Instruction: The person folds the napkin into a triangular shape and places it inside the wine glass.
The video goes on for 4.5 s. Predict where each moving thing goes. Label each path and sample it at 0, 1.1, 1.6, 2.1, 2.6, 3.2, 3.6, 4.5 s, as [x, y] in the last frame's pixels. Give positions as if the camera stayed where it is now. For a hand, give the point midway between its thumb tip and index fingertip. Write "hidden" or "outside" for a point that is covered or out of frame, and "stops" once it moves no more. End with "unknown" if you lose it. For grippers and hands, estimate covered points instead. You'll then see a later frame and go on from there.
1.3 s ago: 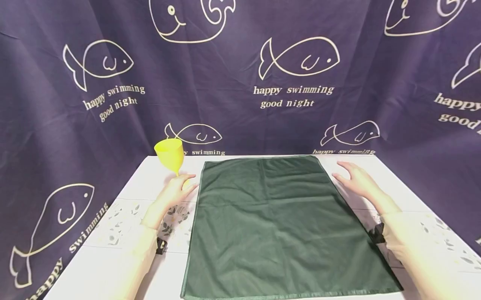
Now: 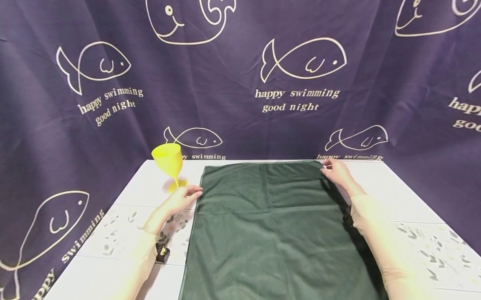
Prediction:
right hand: [329, 166] [321, 162] [319, 165] [319, 166] [323, 161] [324, 165] [324, 162] [310, 167]

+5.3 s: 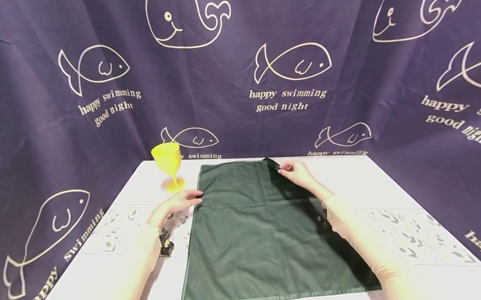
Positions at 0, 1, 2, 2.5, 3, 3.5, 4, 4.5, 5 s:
dark green cloth napkin: [267, 214] [263, 220] [261, 223] stops
right hand: [285, 171] [270, 185] [265, 200] [261, 206] [261, 207] [260, 210] [264, 205] [275, 202] [287, 205]

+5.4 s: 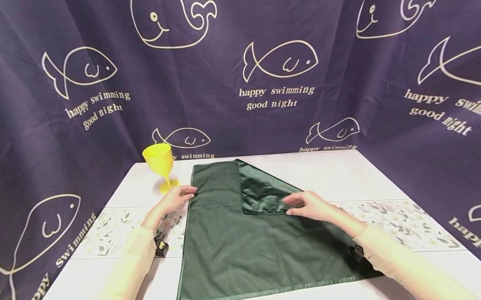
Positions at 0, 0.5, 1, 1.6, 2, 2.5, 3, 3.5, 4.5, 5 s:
dark green cloth napkin: [251, 222] [251, 222] [251, 221] [252, 217] [252, 216] [253, 217] [253, 213] [255, 210] [255, 209] [257, 206]
right hand: [290, 208] [301, 220] [303, 223] [303, 213] [305, 212] [308, 216] [308, 207] [307, 200] [305, 208] [305, 199]

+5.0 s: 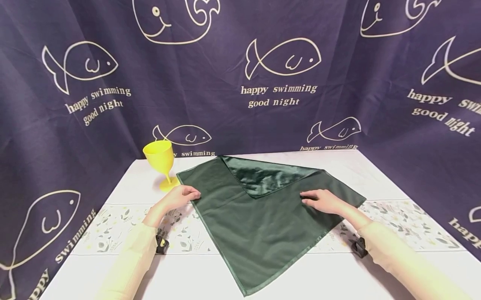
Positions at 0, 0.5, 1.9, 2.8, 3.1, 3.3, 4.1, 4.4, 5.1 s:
dark green cloth napkin: [258, 205] [258, 204] [259, 199] [259, 198] stops
right hand: [306, 198] [303, 198] [300, 195] [299, 197] [299, 194] [299, 193] stops

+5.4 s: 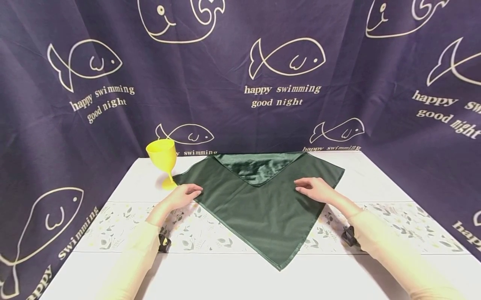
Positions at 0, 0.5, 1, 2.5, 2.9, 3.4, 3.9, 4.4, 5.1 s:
right hand: [301, 186] [289, 182] [275, 182] [262, 186] [263, 188] [264, 190] [266, 185] [266, 187] [267, 194]

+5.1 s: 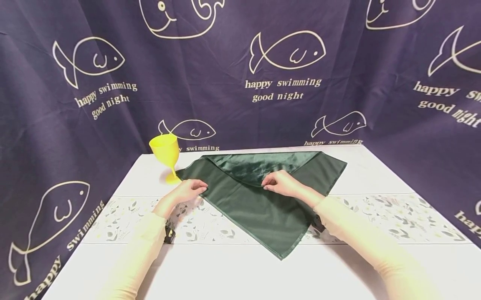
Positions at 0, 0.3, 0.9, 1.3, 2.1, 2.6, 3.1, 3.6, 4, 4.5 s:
right hand: [268, 188] [269, 189] [271, 194] [271, 196] [273, 201] [273, 204] [274, 208] [273, 209] [272, 208] [273, 204]

